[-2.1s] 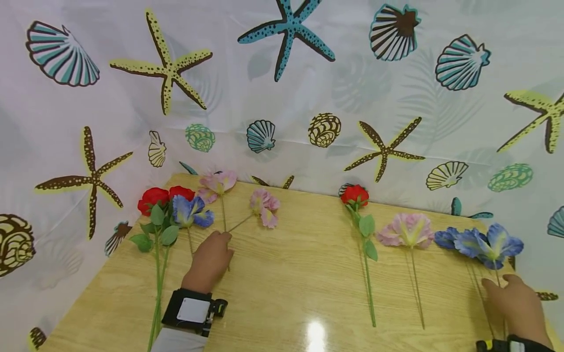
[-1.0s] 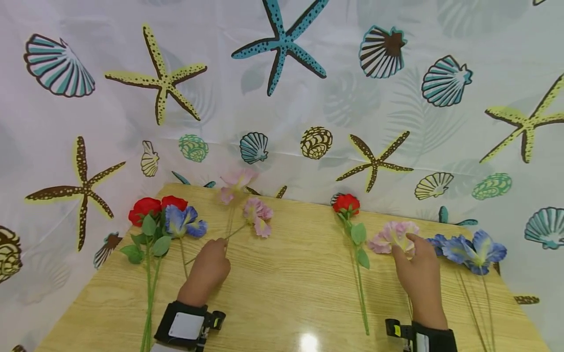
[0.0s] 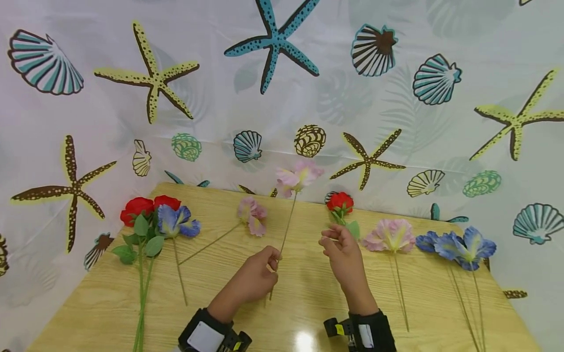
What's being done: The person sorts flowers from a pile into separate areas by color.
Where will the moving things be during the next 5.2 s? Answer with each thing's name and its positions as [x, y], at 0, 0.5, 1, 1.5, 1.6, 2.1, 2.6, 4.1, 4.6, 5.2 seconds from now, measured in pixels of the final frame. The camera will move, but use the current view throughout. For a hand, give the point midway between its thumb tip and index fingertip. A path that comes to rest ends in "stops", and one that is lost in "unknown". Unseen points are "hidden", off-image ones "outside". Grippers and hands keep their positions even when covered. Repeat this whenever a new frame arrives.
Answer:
pink flower with thin stem: [299, 179] [323, 186] [328, 186] [334, 186] [335, 186] [347, 189] [394, 198] [417, 236] stops
pink flower with thin stem: [251, 215] [251, 215] [251, 215] [251, 215] [251, 215] [251, 215] [251, 215] [248, 221] [244, 220] [270, 202]
left hand: [280, 263] [296, 276] [302, 276] [305, 272] [299, 271] [246, 251] [235, 254] [227, 263] [229, 265] [262, 252]
right hand: [324, 227] [313, 228] [314, 228] [318, 227] [320, 227] [338, 228] [390, 236] [410, 254] [400, 244] [380, 238]

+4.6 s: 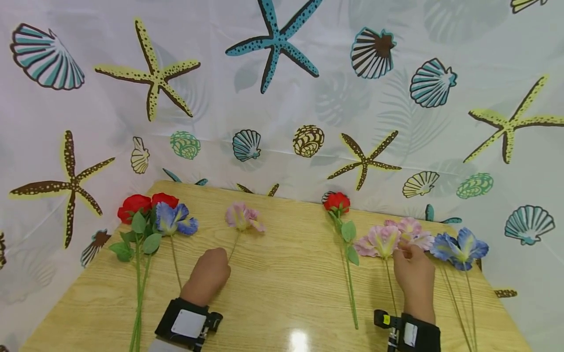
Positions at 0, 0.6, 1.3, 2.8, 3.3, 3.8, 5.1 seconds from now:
pink flower with thin stem: [243, 218] [269, 200] [300, 202] [331, 198] [337, 199] [394, 202] [412, 230]
left hand: [227, 263] [260, 250] [292, 261] [298, 251] [280, 246] [240, 238] [189, 250]
right hand: [396, 243] [376, 237] [323, 230] [315, 226] [327, 228] [380, 230] [403, 248]

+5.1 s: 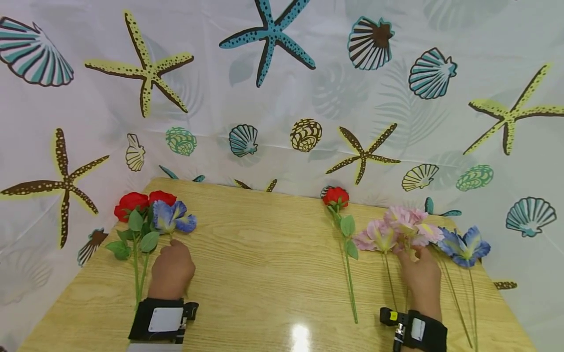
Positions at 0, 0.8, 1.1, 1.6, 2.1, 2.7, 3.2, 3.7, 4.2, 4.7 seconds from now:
blue flower with thin stem: [172, 218] [216, 214] [231, 204] [271, 197] [298, 196] [315, 195] [325, 194] [338, 191] [364, 188] [459, 195]
left hand: [187, 248] [200, 261] [218, 254] [258, 246] [289, 255] [300, 259] [302, 261] [303, 258] [286, 256] [262, 236]
right hand: [402, 242] [395, 240] [382, 232] [342, 226] [315, 225] [305, 228] [316, 223] [327, 219] [357, 219] [447, 226]

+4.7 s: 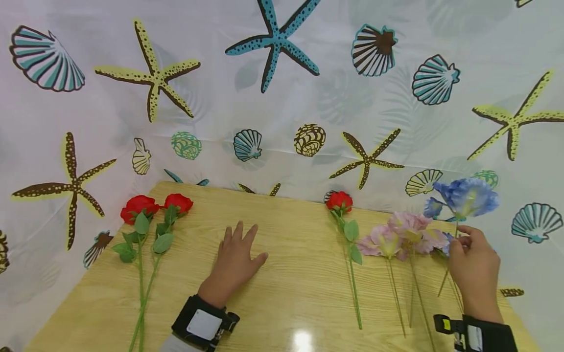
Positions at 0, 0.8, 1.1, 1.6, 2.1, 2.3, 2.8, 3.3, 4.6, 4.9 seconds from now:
blue flower with thin stem: [464, 199] [460, 234] stops
red rose with leafy stem: [178, 204] [180, 204] [186, 205] [194, 204] [221, 190] [232, 184] [257, 167] [273, 144] [293, 140] [318, 137]
left hand: [265, 239] [173, 266] [166, 269] [169, 263] unknown
right hand: [451, 231] [467, 265] [460, 263] [465, 261] [476, 242] [469, 231] [438, 221] [357, 233] [297, 254] [320, 252]

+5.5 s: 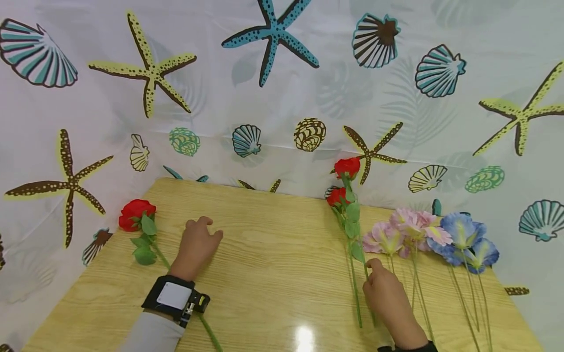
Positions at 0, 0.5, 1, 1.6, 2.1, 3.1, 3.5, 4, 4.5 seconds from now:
red rose with leafy stem: [347, 168] [352, 186] [357, 194] [358, 202] stops
red rose with leafy stem: [137, 214] [137, 214] [134, 216] [147, 208] [204, 192] [252, 159] [258, 147] [283, 147] [324, 154]
left hand: [221, 225] [175, 246] [168, 256] [173, 250] [210, 237] [264, 216] [271, 210] [279, 213] [277, 233]
right hand: [363, 268] [361, 280] [362, 283] [355, 284] [345, 270] [272, 264] [270, 266] [294, 257] [333, 251]

